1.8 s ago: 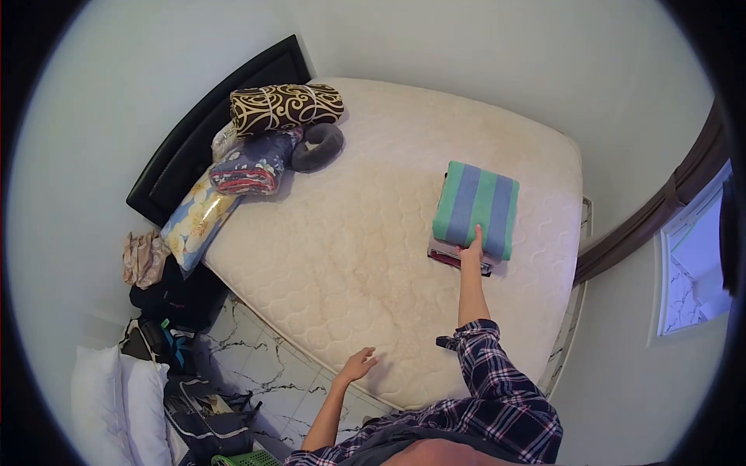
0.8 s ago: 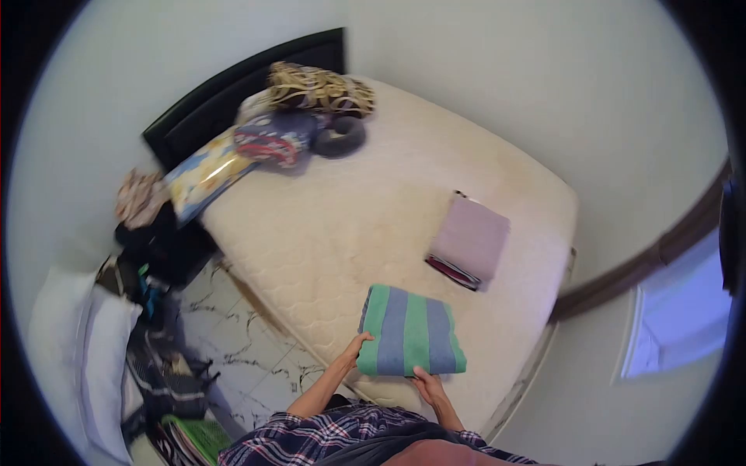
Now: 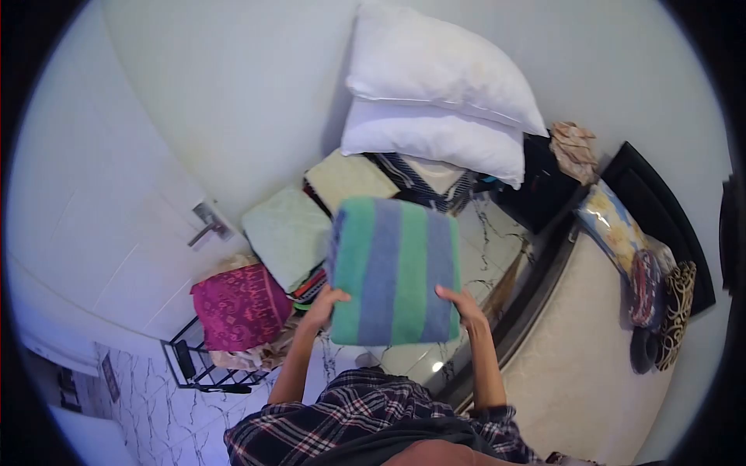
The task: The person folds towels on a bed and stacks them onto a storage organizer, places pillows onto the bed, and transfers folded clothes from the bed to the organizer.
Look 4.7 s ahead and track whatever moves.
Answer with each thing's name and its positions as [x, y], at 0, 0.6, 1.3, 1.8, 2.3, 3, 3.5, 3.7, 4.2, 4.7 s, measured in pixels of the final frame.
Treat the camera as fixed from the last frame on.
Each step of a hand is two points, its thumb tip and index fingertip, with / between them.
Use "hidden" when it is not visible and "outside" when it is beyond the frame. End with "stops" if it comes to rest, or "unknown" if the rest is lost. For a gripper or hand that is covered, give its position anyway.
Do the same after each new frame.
green and blue striped towel: [394, 271] [285, 224] [282, 220] [280, 224] [269, 225] [276, 224] [280, 193] [290, 179] [260, 199] [288, 225]
left hand: [347, 295]/[354, 287] [264, 249]/[269, 249] [248, 217]/[248, 222] [245, 229]/[252, 235] [267, 257]/[259, 255] [256, 238]/[253, 245] [274, 219]/[264, 202] [274, 209]/[267, 182] [215, 214]/[232, 209] [252, 227]/[250, 228]
right hand: [439, 289]/[435, 280] [310, 206]/[313, 202] [307, 200]/[307, 186] [286, 207]/[290, 188] [252, 220]/[253, 201] [256, 232]/[254, 213] [258, 211]/[283, 174] [273, 186]/[293, 159] [276, 153]/[279, 160] [299, 190]/[304, 190]

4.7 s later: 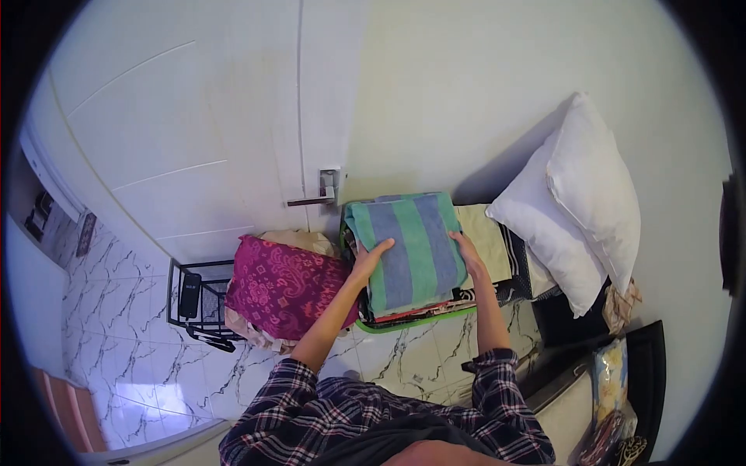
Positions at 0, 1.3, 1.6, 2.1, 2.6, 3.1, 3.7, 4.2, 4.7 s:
folded mauve towel: hidden hidden outside outside outside outside outside [518, 339] [429, 239]
left hand: [390, 242]/[374, 232] [427, 250]/[422, 226] [478, 351]/[485, 326] [477, 453]/[483, 448] outside outside outside [459, 348]/[465, 333] [395, 264]/[397, 259]
right hand: [451, 232]/[446, 230] [443, 284]/[450, 266] [471, 389]/[480, 381] outside outside outside outside [520, 373]/[518, 357] [462, 258]/[458, 246]

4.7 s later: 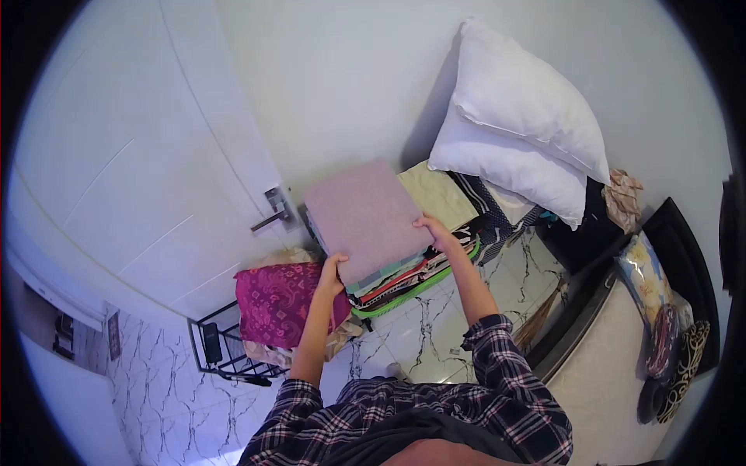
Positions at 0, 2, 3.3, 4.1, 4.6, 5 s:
folded mauve towel: [366, 219] [453, 112] stops
white pillow: [532, 99] [635, 266] [620, 450] stops
white pillow: [507, 163] [517, 153] [619, 345] [612, 362] stops
stack of folded clothes with striped shirt: outside outside outside outside outside [555, 454]
left hand: [345, 258]/[351, 253] [477, 136]/[472, 139] [666, 297]/[671, 286] [600, 388]/[619, 386] [601, 390]/[621, 389] [580, 413]/[583, 412]
right hand: [415, 224]/[410, 214] [670, 270]/[672, 276] [608, 391]/[606, 395] outside outside [540, 443]/[526, 443]

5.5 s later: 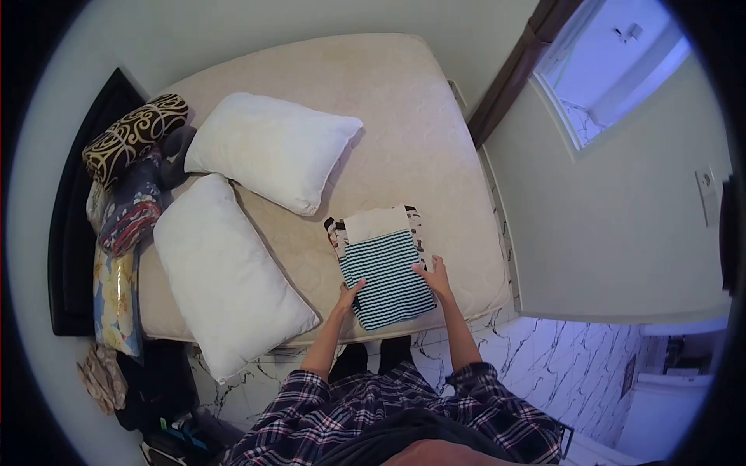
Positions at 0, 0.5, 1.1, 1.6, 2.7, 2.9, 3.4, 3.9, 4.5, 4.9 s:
stack of folded clothes with striped shirt: [384, 270] [388, 269] [370, 393] outside outside outside outside outside stops
left hand: [364, 280]/[351, 280] [373, 282]/[367, 282] [364, 416]/[352, 402] outside outside outside outside outside outside outside
right hand: [415, 268]/[433, 260] [412, 265]/[416, 263] [383, 358]/[382, 356] outside outside outside outside outside outside outside

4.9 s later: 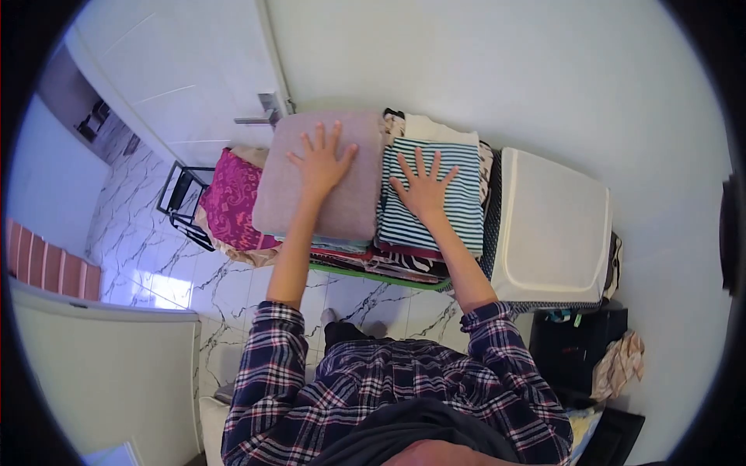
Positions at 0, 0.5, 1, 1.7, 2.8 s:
left hand: [353, 148]/[335, 123] [359, 156]/[344, 128] [368, 168]/[354, 139] outside outside
right hand: [395, 179]/[403, 154] [409, 194]/[425, 168] [422, 212]/[433, 189] [390, 380]/[409, 377] [395, 433]/[408, 434]

